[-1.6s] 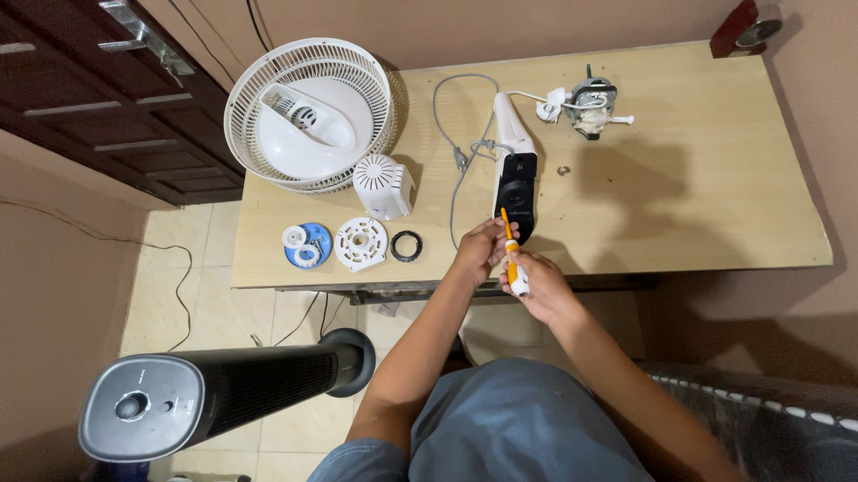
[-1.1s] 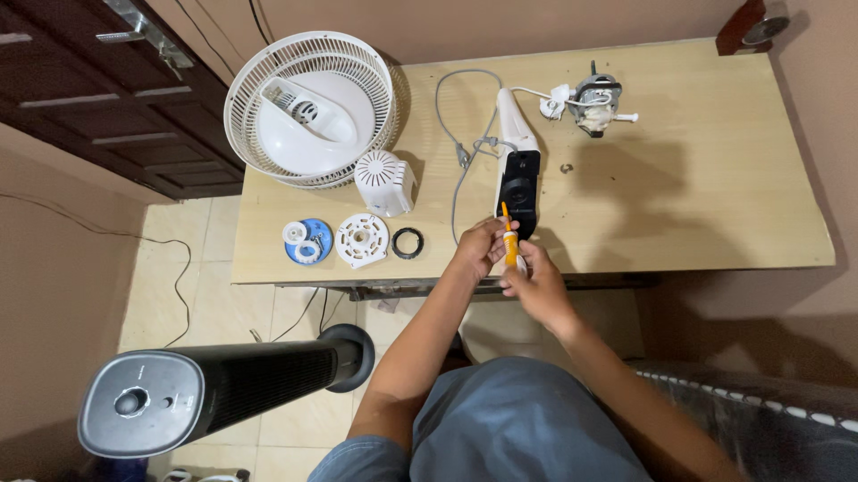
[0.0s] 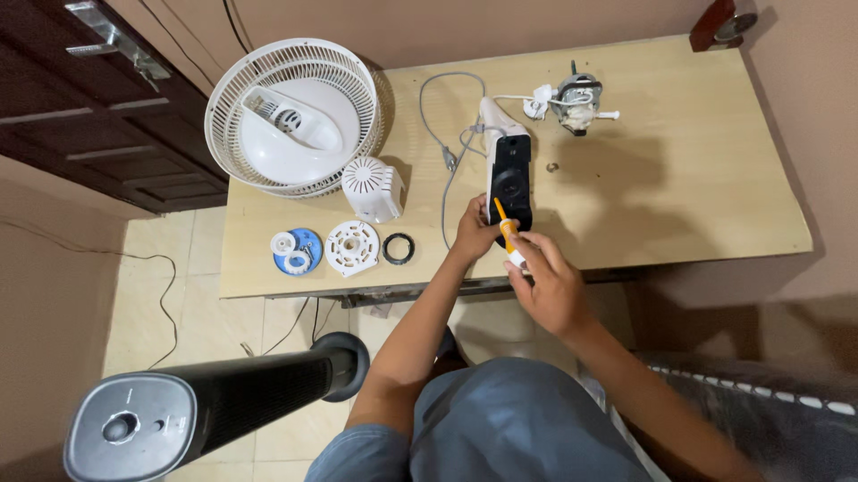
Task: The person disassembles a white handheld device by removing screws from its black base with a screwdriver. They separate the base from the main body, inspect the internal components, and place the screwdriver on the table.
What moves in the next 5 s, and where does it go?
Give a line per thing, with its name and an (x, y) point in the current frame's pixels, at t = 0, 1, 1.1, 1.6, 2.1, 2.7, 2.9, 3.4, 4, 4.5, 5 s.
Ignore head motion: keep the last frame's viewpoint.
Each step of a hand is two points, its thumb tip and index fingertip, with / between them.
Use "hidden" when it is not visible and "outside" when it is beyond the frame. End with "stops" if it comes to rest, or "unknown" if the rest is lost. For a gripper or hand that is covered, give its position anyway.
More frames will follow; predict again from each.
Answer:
orange and white screwdriver: (508, 234) (507, 89) (511, 79) (547, 32) (537, 17) (519, 18) (520, 17) (525, 18) (525, 19) stops
white device with black base and cord: (508, 177) (516, 131) (517, 126) (531, 104) (525, 91) (519, 89) stops
left hand: (513, 226)/(495, 200) (523, 168)/(507, 141) (523, 162)/(504, 137) (540, 137)/(505, 114) (538, 128)/(490, 107) (531, 123)/(488, 101) (534, 121)/(494, 99) stops
right hand: (508, 266)/(513, 236) (520, 77)/(511, 42) (527, 70)/(515, 35) (557, 11)/outside outside outside outside outside outside (526, 9)/outside outside

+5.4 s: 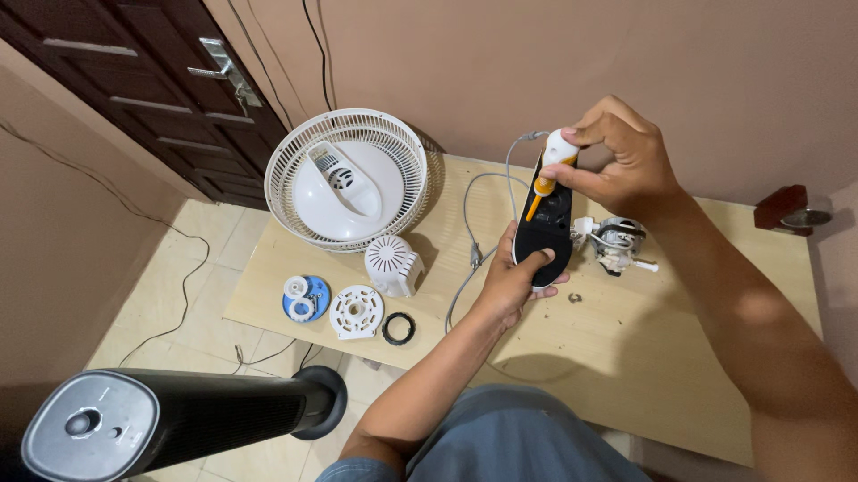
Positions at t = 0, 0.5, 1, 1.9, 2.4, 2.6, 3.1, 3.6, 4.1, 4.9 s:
right hand: (549, 173)/(569, 141) (557, 171)/(573, 153) (554, 173)/(572, 154) (543, 177)/(577, 158) (538, 182)/(570, 161) (565, 183)/(568, 166) (542, 188)/(570, 160) (560, 178)/(555, 158) (542, 183)/(545, 149) (570, 173)/(560, 146)

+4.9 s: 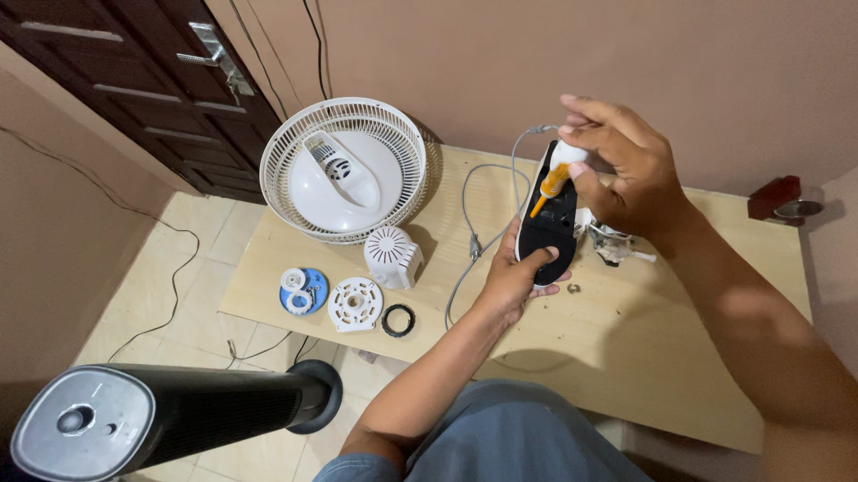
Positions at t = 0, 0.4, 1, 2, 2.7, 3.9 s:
right hand: (579, 163)/(569, 136) (558, 165)/(579, 147) (553, 167)/(573, 146) (567, 166)/(567, 151) (570, 177)/(577, 163) (572, 171)/(580, 157)

